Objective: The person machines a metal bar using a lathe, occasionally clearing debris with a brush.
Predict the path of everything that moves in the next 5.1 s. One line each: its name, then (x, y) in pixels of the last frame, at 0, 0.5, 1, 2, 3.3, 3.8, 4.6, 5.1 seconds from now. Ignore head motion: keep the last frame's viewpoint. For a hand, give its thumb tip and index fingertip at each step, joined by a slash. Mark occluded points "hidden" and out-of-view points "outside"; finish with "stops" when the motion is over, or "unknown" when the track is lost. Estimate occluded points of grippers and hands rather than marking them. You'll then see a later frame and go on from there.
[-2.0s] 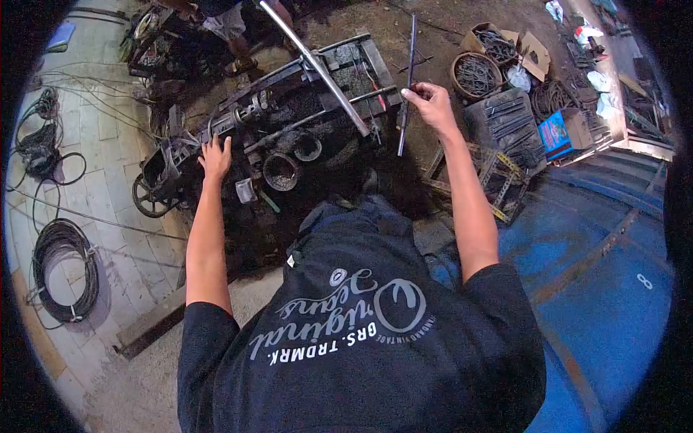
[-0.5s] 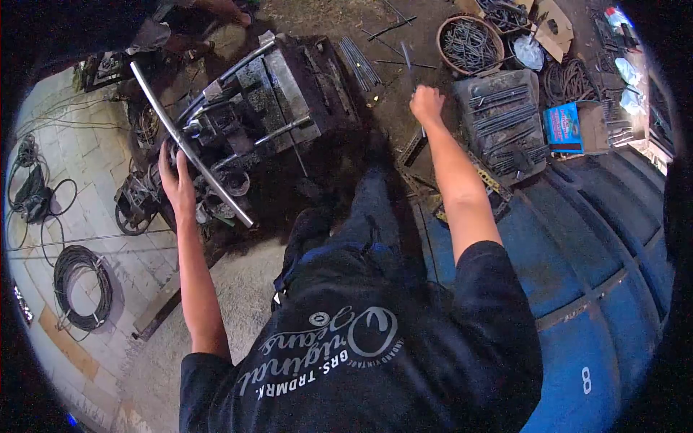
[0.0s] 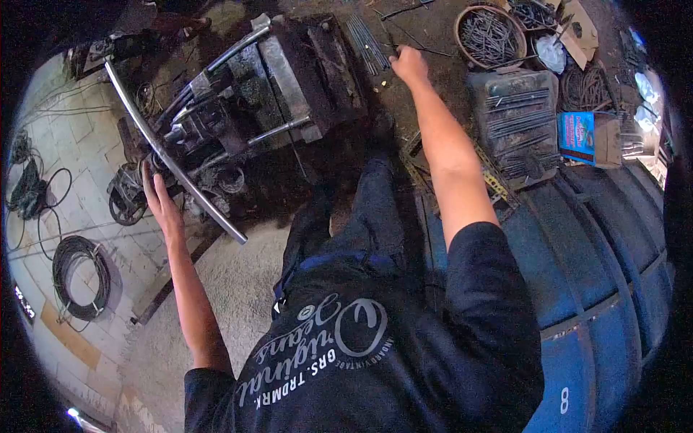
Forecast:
short dark metal bar: (393, 52) (460, 122) (499, 108) (507, 40) (229, 110) (220, 108) (179, 144) (181, 142)
dark sliding vise carriage: (202, 124) hidden hidden (211, 135) (186, 143) (186, 137) (208, 114) (202, 124)
left hand: (154, 176)/(146, 161) (158, 133)/(146, 127) (153, 133)/(146, 130) (173, 140)/(139, 142) (168, 148)/(172, 133) (170, 147)/(175, 137) (154, 199)/(157, 183) (168, 233)/(168, 226)
right hand: (391, 59)/(399, 54) (448, 116)/(450, 115) (492, 110)/(491, 114) (493, 71)/(485, 68) (277, 86)/(269, 77) (253, 87)/(242, 82) (236, 108)/(221, 98) (233, 105)/(222, 94)

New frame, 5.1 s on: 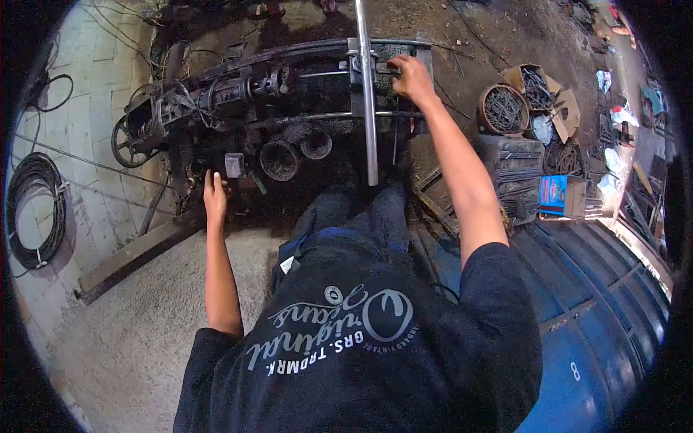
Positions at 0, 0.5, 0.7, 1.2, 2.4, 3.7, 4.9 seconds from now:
long shiny steel handle bar: (367, 76) (367, 76) (367, 76) (346, 58) (345, 56) (347, 54) (383, 60)
left hand: (216, 173)/(209, 169) (221, 174)/(212, 169) (221, 174)/(212, 169) (231, 186)/(218, 180) (233, 195)/(226, 189) (272, 40)/(259, 48) (284, 40)/(284, 16)
right hand: (396, 76)/(392, 63) (400, 77)/(396, 66) (402, 73)/(404, 60) (255, 130)/(254, 108) (273, 104)/(271, 80) (427, 78)/(433, 76) (430, 132)/(438, 121)

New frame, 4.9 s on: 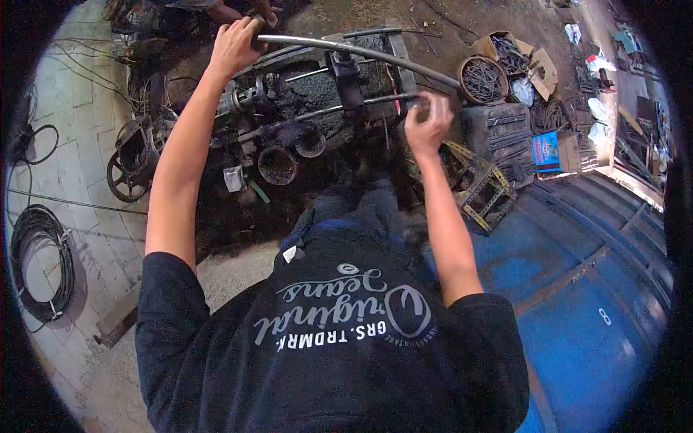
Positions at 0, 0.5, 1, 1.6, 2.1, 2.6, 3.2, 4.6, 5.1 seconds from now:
pink-handled toothbrush: (394, 92) (393, 86) (387, 99) (394, 128) (293, 172) (301, 175) (301, 112) (299, 94) (307, 92)
left hand: (264, 47)/(260, 25) (237, 182)/(215, 166) (251, 228)/(229, 218) (254, 211)/(235, 204) (214, 181)/(200, 170) (206, 169)/(195, 158) (201, 101)/(192, 91) (216, 96)/(207, 83) (218, 97)/(209, 84)
right hand: (417, 106)/(422, 95) (390, 112)/(393, 104) (385, 112)/(391, 112) (399, 147)/(396, 150) (301, 182)/(306, 181) (306, 184)/(313, 187) (303, 127)/(308, 130) (301, 109)/(305, 112) (306, 108)/(311, 112)

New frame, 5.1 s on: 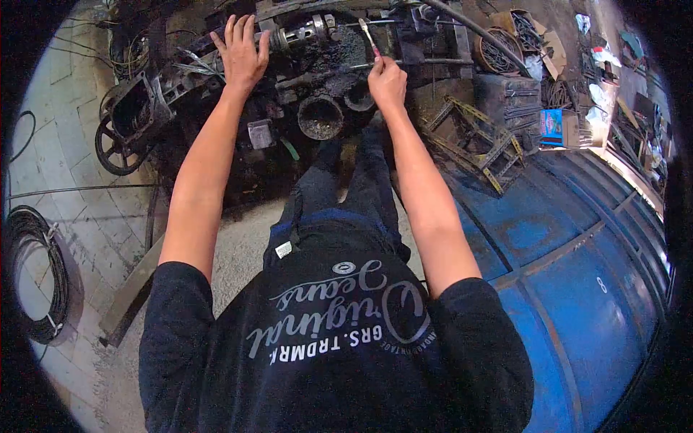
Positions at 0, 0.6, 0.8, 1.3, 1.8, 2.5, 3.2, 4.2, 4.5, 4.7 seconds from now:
pink-handled toothbrush: (371, 41) (381, 37) (383, 42) (374, 47) (370, 39) (359, 55) (386, 43) (364, 43) (380, 37) (382, 35)
right hand: (378, 58)/(378, 62) (387, 55)/(387, 60) (388, 61)/(388, 65) (379, 54)/(364, 61) (373, 57)/(373, 65) (366, 69)/(368, 74) (391, 61)/(392, 65) (364, 63)/(363, 71) (382, 52)/(382, 60) (385, 48)/(385, 58)

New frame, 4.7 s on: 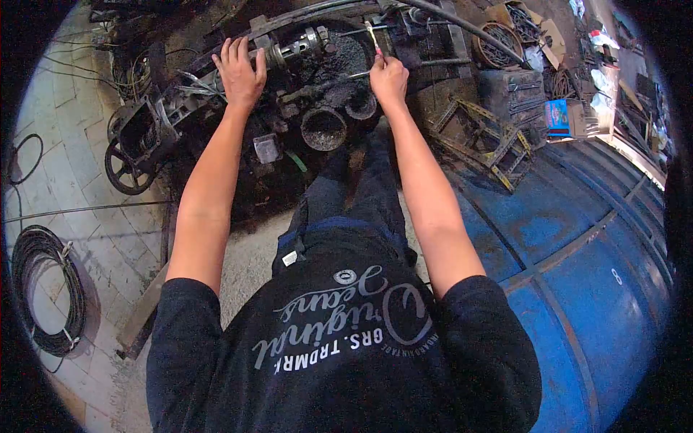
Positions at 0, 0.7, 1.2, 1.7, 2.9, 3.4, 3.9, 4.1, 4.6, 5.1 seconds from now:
pink-handled toothbrush: (375, 42) (379, 68) (374, 51) (350, 47) (381, 67) (373, 51) (350, 55) (365, 47) (379, 50) (393, 57)
right hand: (379, 55)/(380, 65) (386, 83)/(386, 90) (380, 68)/(381, 75) (359, 62)/(360, 69) (387, 82)/(390, 85) (377, 57)/(366, 64) (354, 69)/(350, 85) (370, 64)/(371, 72) (385, 67)/(387, 73) (398, 76)/(399, 81)

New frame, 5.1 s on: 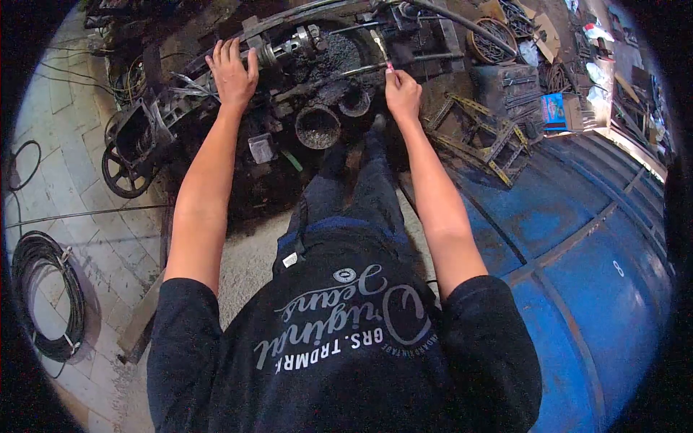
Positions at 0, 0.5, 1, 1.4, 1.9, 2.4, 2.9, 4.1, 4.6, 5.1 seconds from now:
pink-handled toothbrush: (384, 53) (439, 79) (434, 58) (436, 60) (434, 52) hidden hidden hidden hidden hidden
thin dark metal rod: hidden hidden hidden hidden (430, 118) (359, 110) (150, 132) (130, 131) (128, 155) (125, 163)
black spoked pulley wheel: (127, 170) (127, 170) (127, 170) (127, 170) (127, 170) (127, 170) (116, 159) (124, 145) stops
left hand: (253, 50)/(237, 38) (252, 49)/(236, 37) (247, 46)/(228, 39) (249, 50)/(232, 38) (239, 139)/(217, 131) (160, 175)/(144, 171) (105, 179)/(95, 182) (101, 168)/(111, 171) (103, 168)/(111, 171) (104, 162)/(115, 167)
right hand: (390, 71)/(392, 76) (439, 90)/(444, 85) (434, 70)/(438, 69) (425, 80)/(432, 71) (439, 151)/(439, 151) (368, 157)/(373, 151) (172, 163)/(177, 150) (140, 136)/(150, 127) (137, 161)/(144, 151) (128, 167)/(134, 158)

